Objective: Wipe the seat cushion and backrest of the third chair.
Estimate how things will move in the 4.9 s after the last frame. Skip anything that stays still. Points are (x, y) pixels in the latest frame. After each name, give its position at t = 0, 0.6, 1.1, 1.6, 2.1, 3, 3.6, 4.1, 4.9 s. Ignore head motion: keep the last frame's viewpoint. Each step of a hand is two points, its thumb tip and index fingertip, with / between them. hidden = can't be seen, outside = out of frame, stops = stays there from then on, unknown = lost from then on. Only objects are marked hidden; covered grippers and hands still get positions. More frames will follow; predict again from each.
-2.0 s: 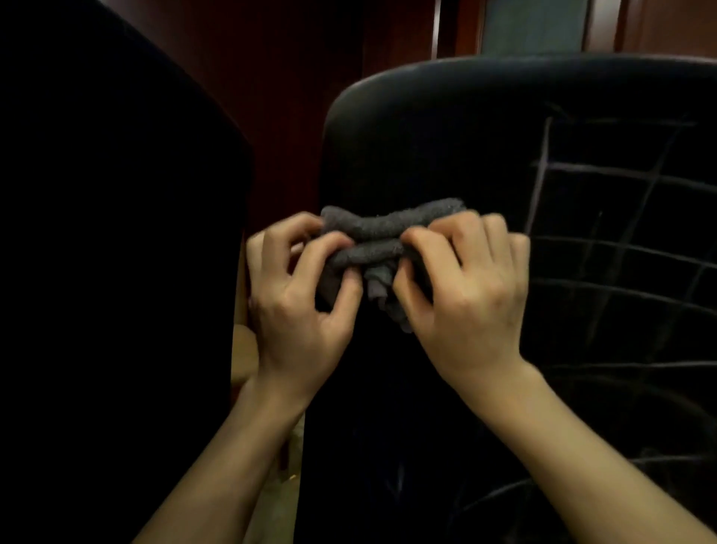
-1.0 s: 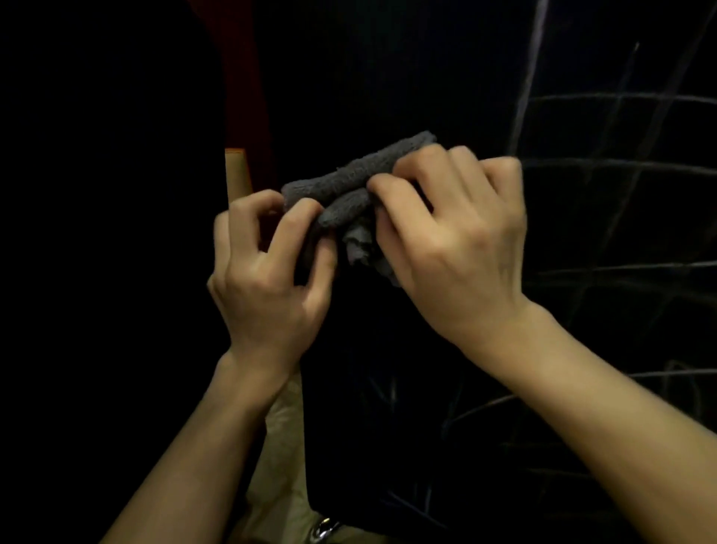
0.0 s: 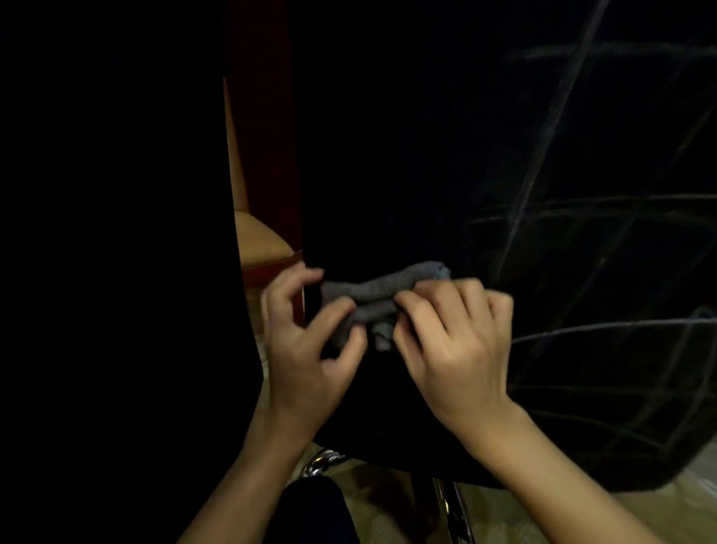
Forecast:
folded gray cleaning cloth: (381, 303) (391, 339) (399, 359) (388, 329) (391, 348) (399, 360) (433, 424) (462, 423) (466, 468)
left hand: (350, 314)/(344, 298) (356, 346)/(352, 326) (363, 370)/(356, 352) (350, 337)/(346, 315) (363, 363)/(355, 341) (370, 369)/(363, 352) (406, 433)/(402, 416) (439, 435)/(431, 416) (444, 478)/(439, 460)
right hand: (403, 303)/(405, 288) (419, 338)/(421, 325) (423, 359)/(427, 347) (415, 334)/(418, 318) (410, 351)/(416, 338) (420, 369)/(426, 355) (451, 431)/(452, 419) (484, 425)/(484, 414) (488, 476)/(486, 468)

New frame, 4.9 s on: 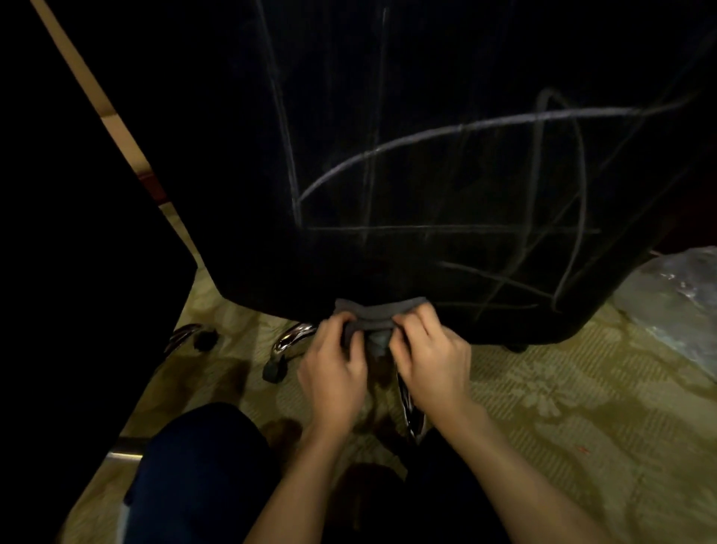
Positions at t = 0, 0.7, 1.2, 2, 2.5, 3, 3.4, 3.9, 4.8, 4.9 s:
folded gray cleaning cloth: (379, 322) (412, 240) (451, 272) (508, 248) (555, 267) (549, 299) (512, 304) (503, 279) (303, 151) (305, 184)
left hand: (357, 332)/(353, 317) (381, 259)/(374, 243) (421, 290)/(414, 276) (472, 260)/(470, 244) (526, 275)/(530, 255) (517, 307)/(522, 287) (494, 307)/(500, 284) (475, 290)/(479, 268) (271, 167)/(260, 145) (278, 198)/(269, 174)
right hand: (397, 326)/(399, 320) (438, 242)/(442, 231) (475, 276)/(476, 263) (535, 253)/(539, 241) (575, 276)/(580, 266) (558, 309)/(567, 300) (515, 316)/(528, 313) (518, 289)/(526, 281) (327, 148)/(334, 137) (326, 188)/(331, 176)

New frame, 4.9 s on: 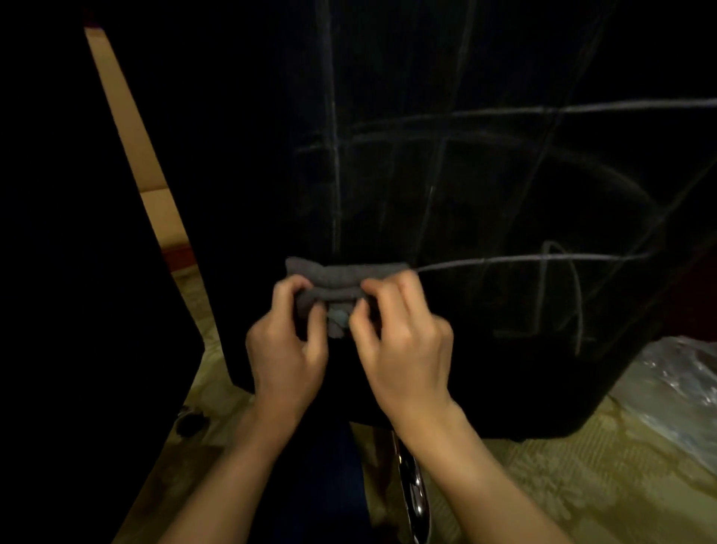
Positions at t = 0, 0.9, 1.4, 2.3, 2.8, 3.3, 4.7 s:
folded gray cleaning cloth: (342, 292) (326, 142) (328, 133) (326, 46) outside outside outside
left hand: (317, 302)/(309, 280) (283, 163)/(276, 137) (276, 130)/(266, 111) (283, 71)/(286, 41) (271, 16)/outside outside outside
right hand: (362, 297)/(366, 287) (355, 131)/(357, 114) (365, 134)/(371, 115) outside/(365, 22) outside outside unknown

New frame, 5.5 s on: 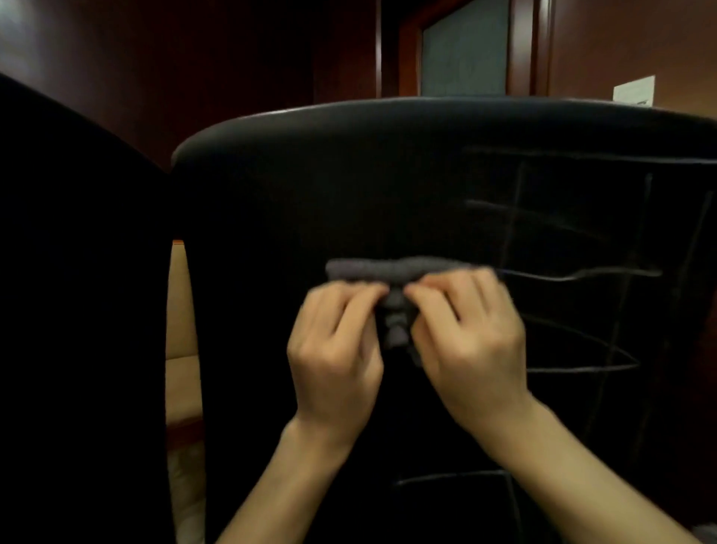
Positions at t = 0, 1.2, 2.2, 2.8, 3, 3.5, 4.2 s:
folded gray cleaning cloth: (397, 295) (412, 359) (408, 402) (416, 402) (412, 504) (399, 495) (391, 525)
left hand: (358, 298)/(368, 286) (373, 372)/(381, 353) (373, 411)/(385, 392) (380, 412)/(392, 394) (385, 510)/(395, 494) (365, 509)/(373, 489) (364, 538)/(374, 516)
right hand: (434, 281)/(423, 284) (433, 367)/(431, 359) (438, 408)/(431, 396) (449, 407)/(439, 399) (432, 503)/(431, 495) (423, 499)/(417, 490) (411, 521)/(406, 511)

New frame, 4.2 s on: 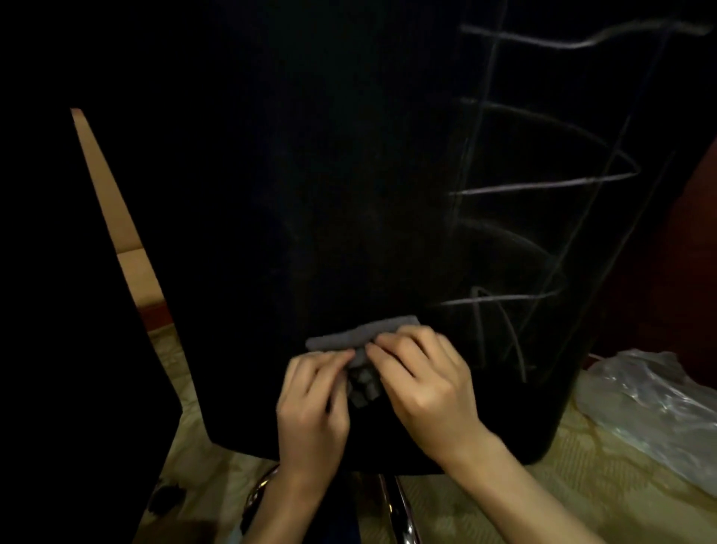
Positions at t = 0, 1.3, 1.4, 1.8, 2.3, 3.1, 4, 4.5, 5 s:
folded gray cleaning cloth: (362, 351) (471, 230) (486, 177) (472, 149) (472, 91) outside outside outside outside
left hand: (337, 363)/(346, 347) (428, 230)/(442, 213) (439, 185)/(452, 162) (434, 152)/(436, 133) (433, 88)/(435, 78) outside outside outside outside
right hand: (380, 344)/(376, 340) (503, 242)/(501, 221) (530, 181)/(526, 159) (509, 147)/(502, 132) (517, 78)/(499, 77) outside outside outside outside

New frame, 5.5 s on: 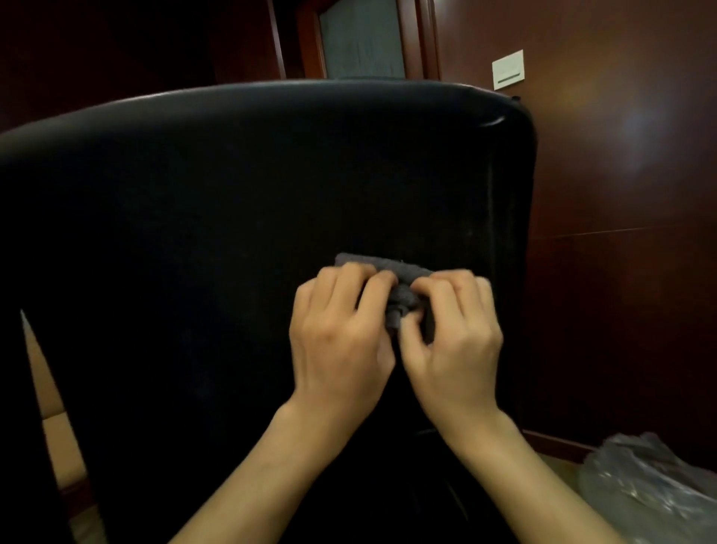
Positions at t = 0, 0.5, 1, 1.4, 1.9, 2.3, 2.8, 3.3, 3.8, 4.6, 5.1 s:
folded gray cleaning cloth: (400, 289) (417, 368) (429, 449) (445, 389) (452, 423) (470, 452) (495, 473) (483, 395) (468, 309) (458, 137) (416, 430)
left hand: (378, 297)/(378, 280) (395, 373)/(399, 358) (412, 463)/(420, 441) (422, 407)/(428, 392) (433, 432)/(434, 411) (451, 463)/(452, 440) (482, 491)/(481, 470) (468, 406)/(469, 391) (445, 317)/(447, 305) (414, 169)/(419, 137) (403, 449)/(399, 422)
right hand: (419, 307)/(418, 287) (431, 379)/(429, 358) (442, 459)/(442, 439) (464, 402)/(464, 387) (467, 434)/(467, 418) (485, 460)/(486, 446) (504, 483)/(504, 468) (498, 405)/(495, 391) (486, 318)/(483, 303) (478, 165)/(483, 148) (428, 449)/(437, 396)

